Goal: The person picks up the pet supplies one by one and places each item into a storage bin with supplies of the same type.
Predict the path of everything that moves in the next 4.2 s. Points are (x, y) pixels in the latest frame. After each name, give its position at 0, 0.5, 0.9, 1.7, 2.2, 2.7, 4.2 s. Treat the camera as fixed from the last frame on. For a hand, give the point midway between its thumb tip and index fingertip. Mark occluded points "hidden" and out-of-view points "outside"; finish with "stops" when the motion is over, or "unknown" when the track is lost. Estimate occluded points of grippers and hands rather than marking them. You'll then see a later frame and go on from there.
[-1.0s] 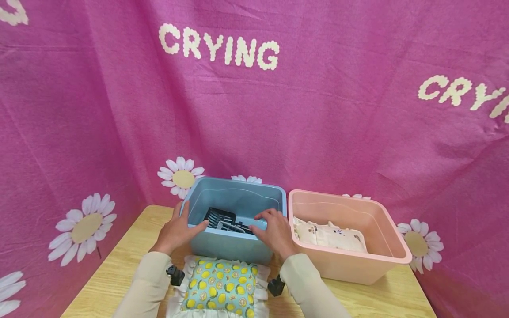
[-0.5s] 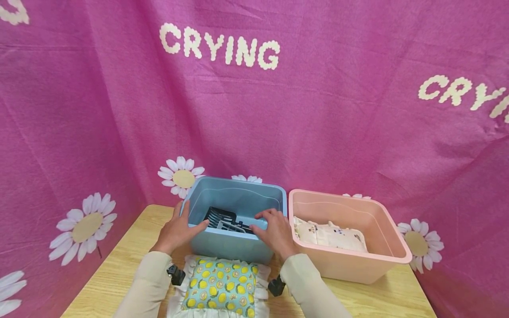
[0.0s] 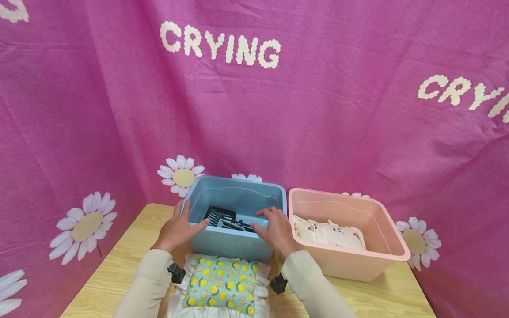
right hand: (257, 217) (257, 215) (255, 217) (246, 233) (236, 252) (229, 264) (219, 276)

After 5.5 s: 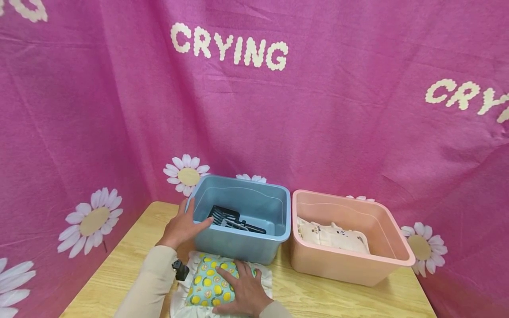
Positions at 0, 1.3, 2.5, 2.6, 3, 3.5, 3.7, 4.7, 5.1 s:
lemon-print pet pillow with white ruffle: (224, 284) (239, 289) (257, 290) (259, 288) (267, 279) (275, 274) (280, 271) (317, 234) (326, 222)
right hand: (221, 281) (240, 287) (262, 288) (265, 285) (273, 277) (282, 272) (286, 269) (325, 237) (330, 225)

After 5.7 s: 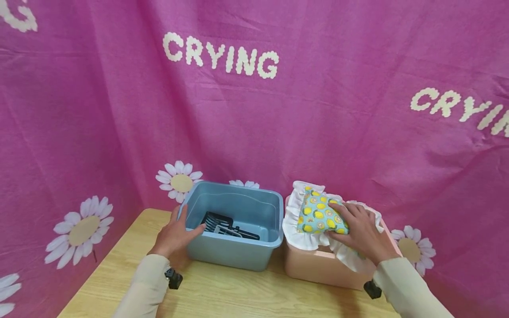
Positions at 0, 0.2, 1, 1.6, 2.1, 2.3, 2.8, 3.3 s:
lemon-print pet pillow with white ruffle: (324, 216) (325, 218) (324, 230) (324, 231) (323, 235) (323, 235) (322, 228) (330, 228)
right hand: (328, 217) (327, 217) (328, 229) (328, 227) (326, 234) (326, 234) (329, 225) (339, 224)

